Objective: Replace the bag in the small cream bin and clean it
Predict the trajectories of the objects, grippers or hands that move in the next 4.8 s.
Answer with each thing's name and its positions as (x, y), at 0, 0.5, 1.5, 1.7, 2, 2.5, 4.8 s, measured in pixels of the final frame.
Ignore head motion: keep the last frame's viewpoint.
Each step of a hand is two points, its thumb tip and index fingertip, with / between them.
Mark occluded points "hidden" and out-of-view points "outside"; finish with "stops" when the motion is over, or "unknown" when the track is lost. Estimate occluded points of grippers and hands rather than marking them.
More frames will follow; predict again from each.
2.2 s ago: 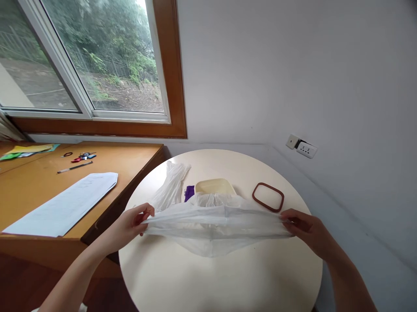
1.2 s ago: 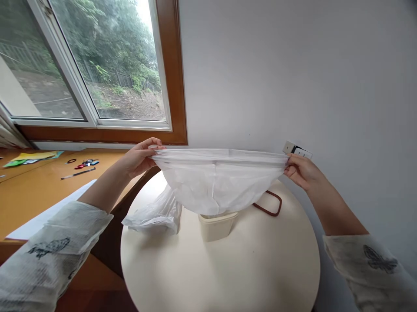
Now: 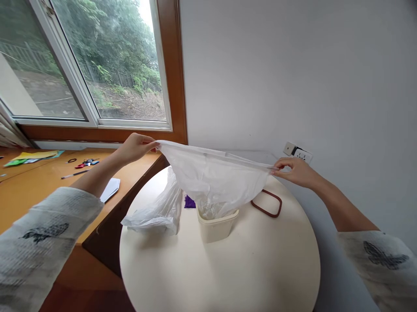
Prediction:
white trash bag with crumpled paper: (217, 179) (213, 173) (211, 168) (209, 172) (213, 173) (218, 172) (185, 232)
small cream bin: (218, 225) (218, 225) (218, 225) (218, 225) (218, 225) (218, 225) (226, 190)
left hand: (160, 145)/(159, 148) (176, 125)/(187, 132) (214, 129)/(216, 135) unknown
right hand: (271, 171)/(275, 174) (265, 132)/(265, 136) (218, 168)/(210, 154) (201, 167)/(201, 159) (211, 148)/(210, 147) (214, 133)/(217, 147) (234, 200)/(235, 199)

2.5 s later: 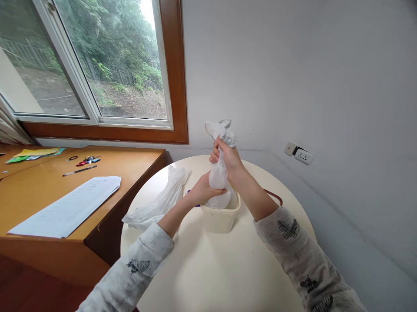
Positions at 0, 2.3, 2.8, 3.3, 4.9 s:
white trash bag with crumpled paper: (220, 172) (187, 231) (193, 229) (195, 228) (209, 240)
small cream bin: (220, 216) (227, 189) (214, 170) stops
left hand: (226, 191)/(225, 178) (178, 211)/(182, 205) (188, 208)/(190, 206) (200, 213)/(207, 201) (220, 216)/(220, 209)
right hand: (216, 132)/(219, 146) (235, 199)/(236, 198) (218, 172)/(217, 168) (203, 226)/(193, 191) (225, 228)/(227, 233)

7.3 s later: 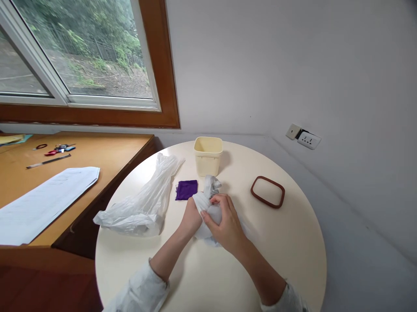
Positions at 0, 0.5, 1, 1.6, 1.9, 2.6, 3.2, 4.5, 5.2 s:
white trash bag with crumpled paper: (210, 213) (207, 212) (211, 210) (213, 214) (220, 218) (221, 223) (220, 224) (231, 221) (227, 211)
left hand: (212, 206)/(211, 205) (214, 201)/(215, 197) (212, 209)/(215, 204) (210, 208)/(213, 207) (219, 206)/(217, 215) (219, 211)/(223, 210) (222, 208)/(223, 209) (222, 216)/(221, 208) (215, 205)/(211, 195)
right hand: (208, 213)/(210, 203) (203, 225)/(204, 202) (215, 217)/(212, 204) (216, 210)/(215, 207) (226, 201)/(225, 200) (221, 206)/(217, 203) (218, 204)/(214, 200) (241, 190)/(239, 188) (238, 192)/(233, 187)

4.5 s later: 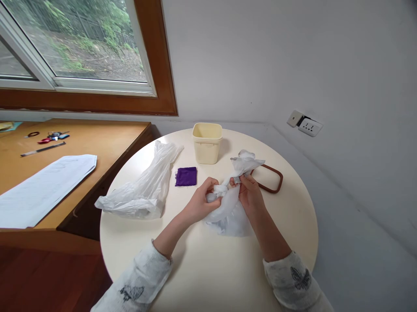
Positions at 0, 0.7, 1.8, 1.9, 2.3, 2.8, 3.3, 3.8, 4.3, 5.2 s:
white trash bag with crumpled paper: (229, 204) (225, 195) (246, 162) (251, 152) (245, 146) stops
left hand: (220, 199)/(219, 192) (213, 189)/(210, 180) (205, 186)/(208, 187) (206, 187)/(210, 188) (205, 188)/(210, 190) (205, 188)/(211, 191) (205, 189)/(210, 191) (205, 190)/(209, 189) (207, 192)/(207, 193) (194, 185)/(193, 177)
right hand: (239, 174)/(238, 172) (236, 177)/(232, 172) (253, 159)/(252, 158) (256, 148)/(256, 148) (247, 138)/(247, 139) (247, 144)/(248, 143) (234, 165)/(233, 165) (226, 180)/(227, 182) (227, 185)/(229, 188) (226, 189)/(231, 193)

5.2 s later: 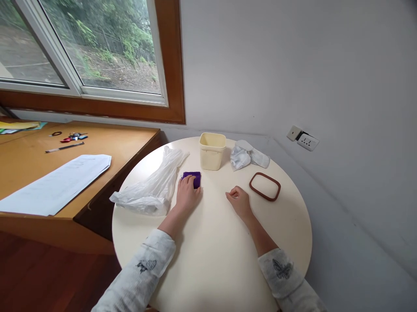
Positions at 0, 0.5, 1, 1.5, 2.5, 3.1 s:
small cream bin: (212, 151) (212, 151) (212, 151) (212, 151) (217, 172) (219, 178)
purple cloth: (192, 179) (193, 178) (219, 196) (229, 196) (237, 187) (237, 192)
left hand: (198, 188)/(198, 180) (197, 183)/(199, 183) (216, 188)/(216, 192) (210, 181)/(209, 187) (215, 183)/(212, 180) (214, 197)/(201, 165)
right hand: (228, 193)/(232, 197) (226, 193)/(227, 194) (220, 196)/(220, 195) (231, 186)/(229, 187) (239, 182)/(238, 179) (235, 184)/(234, 185)

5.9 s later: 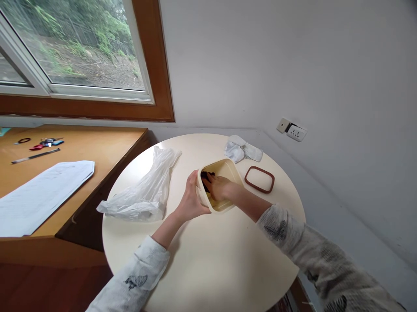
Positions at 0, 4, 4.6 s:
purple cloth: (207, 179) hidden (207, 197)
left hand: (215, 210)/(197, 169) (214, 206)/(203, 174) (211, 199)/(197, 171)
right hand: (211, 196)/(203, 182) (194, 180)/(190, 185) (205, 201)/(201, 201)

